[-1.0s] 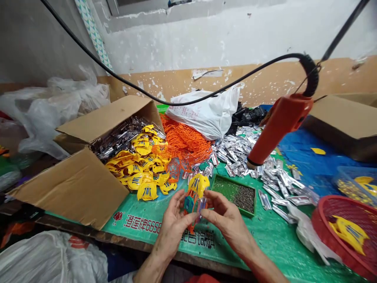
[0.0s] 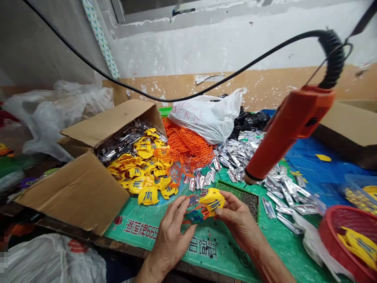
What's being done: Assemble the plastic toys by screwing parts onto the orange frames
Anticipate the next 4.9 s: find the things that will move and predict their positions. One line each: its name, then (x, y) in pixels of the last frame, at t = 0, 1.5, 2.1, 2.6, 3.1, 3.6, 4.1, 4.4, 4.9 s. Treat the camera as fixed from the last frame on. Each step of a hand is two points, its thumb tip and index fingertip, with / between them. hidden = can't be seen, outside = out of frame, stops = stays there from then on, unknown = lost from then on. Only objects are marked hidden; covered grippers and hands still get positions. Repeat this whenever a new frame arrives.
yellow and orange toy car body: (204, 206) (200, 222) (197, 224) (196, 224) outside outside hidden hidden hidden
left hand: (192, 222)/(192, 199) (188, 215)/(202, 226) (187, 215)/(203, 229) (172, 220)/(180, 218) outside outside outside (149, 219)/(153, 210) (152, 198)/(145, 184)
right hand: (216, 210)/(216, 194) (217, 205)/(213, 194) (221, 207)/(214, 197) (215, 214)/(213, 212) unknown

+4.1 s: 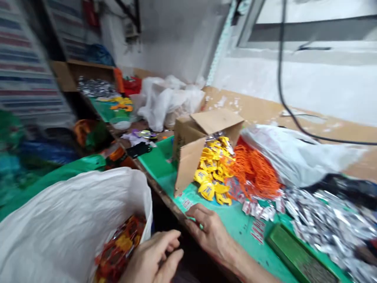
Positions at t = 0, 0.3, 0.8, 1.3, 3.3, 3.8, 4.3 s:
orange plastic lattice frame: hidden hidden hidden (248, 212) (242, 237) (241, 226) (246, 228)
teal plastic windshield piece: hidden hidden hidden hidden hidden (263, 221) (267, 231)
yellow plastic shell piece: hidden hidden (200, 181) (201, 183) (209, 204) stops
left hand: (174, 246)/(179, 238) (217, 209)/(217, 204) (209, 192)/(208, 178) (207, 186)/(209, 177) (246, 223)/(246, 223) (235, 205)/(246, 212) (240, 210)/(252, 217)
right hand: (187, 221)/(181, 221) (253, 216)/(247, 215) (245, 189)/(245, 187) (270, 234)/(266, 238) (276, 209)/(281, 206) (267, 220)/(261, 219) (268, 239)/(261, 222)

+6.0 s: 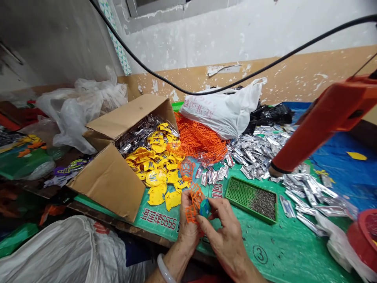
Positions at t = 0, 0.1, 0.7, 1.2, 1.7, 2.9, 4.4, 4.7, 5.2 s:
orange electric screwdriver: (318, 126) (318, 126) (318, 126) (318, 126) (318, 126) (305, 122) (278, 173) (272, 173) (264, 189)
orange plastic lattice frame: (195, 204) (195, 205) (201, 207) (201, 206) (200, 208) (225, 216) (228, 222) (226, 219) (222, 218)
teal plastic windshield piece: (205, 208) (205, 206) (216, 207) (209, 208) (207, 208) (226, 212) (227, 217) (226, 216) (224, 215)
left hand: (200, 196)/(199, 195) (202, 199)/(200, 198) (199, 194)/(203, 196) (204, 197)/(207, 198) (202, 199)/(205, 198) (230, 214)/(228, 207) (232, 219)/(231, 201) (230, 218)/(230, 205) (230, 219)/(231, 212)
right hand: (202, 215)/(203, 203) (202, 213)/(204, 202) (213, 214)/(216, 199) (208, 215)/(208, 196) (207, 215)/(207, 202) (267, 140)/(274, 130) (278, 176)/(272, 167) (274, 181)/(271, 166) (258, 195)/(266, 167)

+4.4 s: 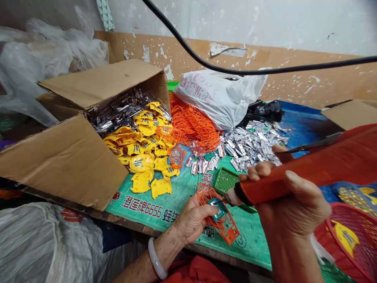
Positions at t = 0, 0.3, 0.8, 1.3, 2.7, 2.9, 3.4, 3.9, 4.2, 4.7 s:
orange electric screwdriver: (312, 173) (307, 173) (299, 194) (307, 200) (294, 148) (292, 148) (292, 149) (332, 175) (320, 175) (309, 178)
orange plastic lattice frame: (218, 213) (216, 211) (212, 209) (212, 213) (215, 208) (214, 208) (213, 204) (212, 204) stops
teal plastic windshield piece: (217, 208) (217, 208) (214, 207) (213, 209) (216, 204) (215, 203) (214, 201) (211, 199) stops
left hand: (223, 211)/(222, 193) (220, 210)/(221, 197) (220, 210)/(221, 203) (223, 212)/(222, 208) (219, 212)/(217, 198) (218, 211)/(216, 197) (215, 207)/(214, 194) (214, 207)/(212, 193) (213, 208)/(213, 193) (214, 202)/(214, 193)
right hand: (286, 173)/(279, 162) (282, 179)/(279, 162) (264, 193)/(275, 162) (246, 203)/(257, 175) (247, 155)/(252, 158) (246, 155)/(251, 158) (246, 154)/(254, 155) (276, 186)/(286, 155) (271, 190)/(280, 157) (260, 193)/(274, 159)

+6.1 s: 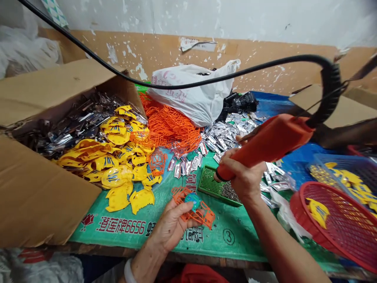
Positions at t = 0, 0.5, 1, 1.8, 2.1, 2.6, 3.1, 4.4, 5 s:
orange electric screwdriver: (264, 145) (257, 144) (256, 144) (258, 144) (256, 144) (266, 142) (269, 178) (263, 183) (274, 193)
right hand: (222, 158)/(227, 159) (221, 153)/(227, 156) (220, 155)/(226, 156) (222, 153)/(226, 155) (219, 154)/(225, 156) (226, 151)/(231, 152) (243, 191)/(245, 152) (222, 201)/(227, 164) (217, 209)/(222, 176)

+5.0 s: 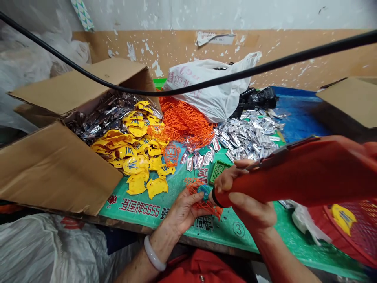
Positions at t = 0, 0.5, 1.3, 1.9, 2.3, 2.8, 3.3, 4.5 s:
orange electric screwdriver: (292, 177) (336, 142) (323, 92) stops
orange plastic lattice frame: (204, 198) (207, 203) (200, 203) (194, 198) (194, 196) (186, 188) (191, 196) (198, 185)
teal plastic windshield piece: (204, 193) (206, 198) (201, 199) (194, 194) (194, 193) hidden hidden hidden
silver plastic side panel: hidden hidden hidden hidden (209, 154) (203, 196) (203, 197) hidden
left hand: (206, 194)/(206, 184) (206, 201)/(206, 190) (200, 199)/(200, 186) (192, 194)/(191, 179) (194, 192)/(193, 179) (196, 195)/(184, 181) (197, 203)/(190, 187) (196, 207)/(200, 179)
right hand: (231, 194)/(238, 166) (260, 157)/(269, 141) (215, 155)/(214, 153) (208, 157)/(211, 152) (205, 154)/(208, 151) (203, 191)/(196, 185) (202, 192)/(200, 187) (206, 201)/(200, 197)

